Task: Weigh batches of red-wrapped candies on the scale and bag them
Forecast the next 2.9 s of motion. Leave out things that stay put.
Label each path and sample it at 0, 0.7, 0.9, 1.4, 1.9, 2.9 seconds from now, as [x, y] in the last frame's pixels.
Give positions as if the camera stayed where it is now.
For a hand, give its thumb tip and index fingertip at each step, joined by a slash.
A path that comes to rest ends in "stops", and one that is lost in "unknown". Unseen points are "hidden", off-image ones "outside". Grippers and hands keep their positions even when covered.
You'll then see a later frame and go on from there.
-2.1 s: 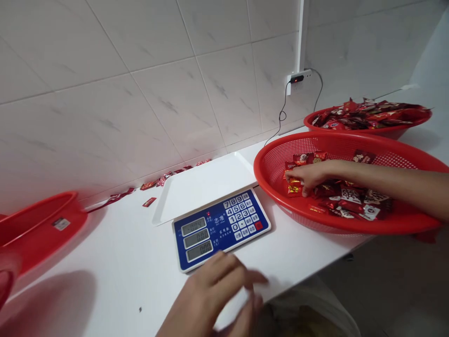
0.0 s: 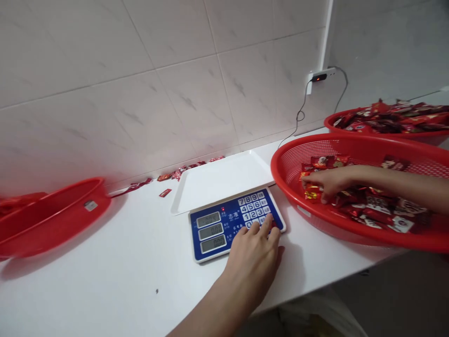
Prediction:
left hand: [274, 246]/[271, 238] [283, 271]/[279, 255] [269, 268]/[269, 258] [266, 222]/[263, 218] [299, 264]/[287, 246] [295, 264]/[293, 255]

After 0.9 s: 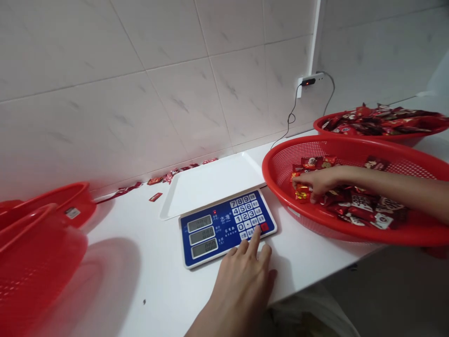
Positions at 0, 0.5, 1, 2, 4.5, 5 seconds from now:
handful of red-wrapped candies: hidden hidden hidden hidden [317, 167] [218, 159]
left hand: [263, 269]/[263, 258] [259, 223]/[257, 219] [292, 264]/[281, 246] [287, 264]/[286, 255] [174, 200]/[177, 203] [175, 202]/[178, 204]
right hand: [316, 203]/[291, 186] [316, 204]/[289, 185] [315, 200]/[290, 183] [316, 203]/[290, 184] [323, 168]/[309, 168] [208, 172]/[208, 163]

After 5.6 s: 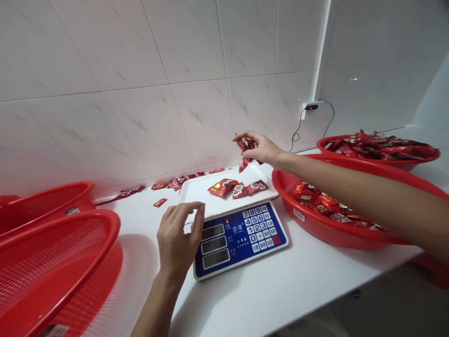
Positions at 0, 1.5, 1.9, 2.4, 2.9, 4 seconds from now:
handful of red-wrapped candies: [247, 148] [231, 159] hidden hidden hidden hidden
left hand: [202, 208]/[204, 210] [197, 208]/[200, 210] [195, 207]/[197, 209] [194, 207]/[197, 209] [230, 202]/[223, 172] [234, 188]/[235, 180]
right hand: [244, 158]/[232, 144] [219, 175]/[217, 161] [228, 167]/[230, 151] unknown

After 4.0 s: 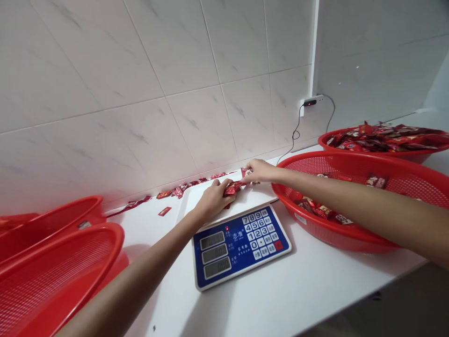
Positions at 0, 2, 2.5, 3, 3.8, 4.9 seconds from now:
bunch of red and pink candies: hidden hidden hidden [284, 147] [220, 187] [222, 198]
left hand: [233, 193]/[234, 185] [262, 178]/[259, 169] [202, 169]/[202, 167] [211, 170]/[212, 170] [207, 182]/[204, 176] [192, 167]/[190, 164]
right hand: [243, 184]/[246, 182] [342, 217]/[320, 181] [341, 226]/[315, 198] [263, 154]/[262, 150] [222, 170]/[221, 171] [327, 215]/[308, 184]

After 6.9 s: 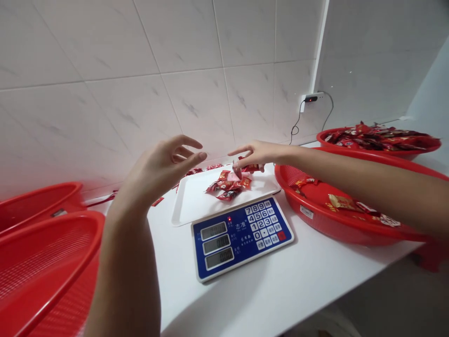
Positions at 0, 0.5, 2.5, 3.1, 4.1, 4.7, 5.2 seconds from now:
handful of red-wrapped candies: [249, 167] [274, 151] hidden hidden hidden hidden hidden
handful of red-wrapped candies: hidden hidden hidden [270, 162] [257, 175] [214, 169] [196, 138]
left hand: [209, 156]/[202, 152] [208, 155]/[204, 151] [222, 152]/[218, 141] [245, 170]/[250, 165] [250, 179]/[262, 174] [215, 159]/[206, 160] [206, 136]/[197, 138]
right hand: [235, 168]/[229, 158] [258, 140]/[261, 147] unknown

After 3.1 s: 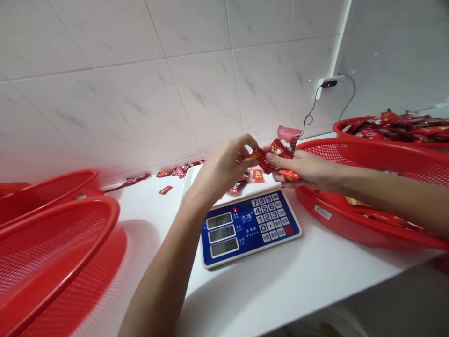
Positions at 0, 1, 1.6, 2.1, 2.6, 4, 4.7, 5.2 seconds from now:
bunch of red and pink candies: [241, 183] [241, 183] [241, 183] [241, 183] [241, 183] [231, 178] [220, 184] [234, 176]
handful of red-wrapped candies: [279, 152] [265, 165] [220, 159] [199, 124] [200, 123] hidden hidden hidden
handful of red-wrapped candies: hidden hidden hidden hidden hidden hidden [228, 175] [241, 162]
left hand: [252, 160]/[257, 155] [257, 170]/[270, 164] [220, 148]/[212, 149] [210, 121]/[201, 123] [211, 120]/[201, 124] [222, 174]/[222, 163] [219, 179]/[220, 169] [210, 167]/[209, 159]
right hand: [258, 155]/[267, 164] [257, 190]/[260, 183] [261, 172]/[257, 164] [261, 172]/[257, 166] [261, 172]/[256, 167] [237, 180]/[229, 168] [219, 190]/[221, 175] [249, 166]/[231, 160]

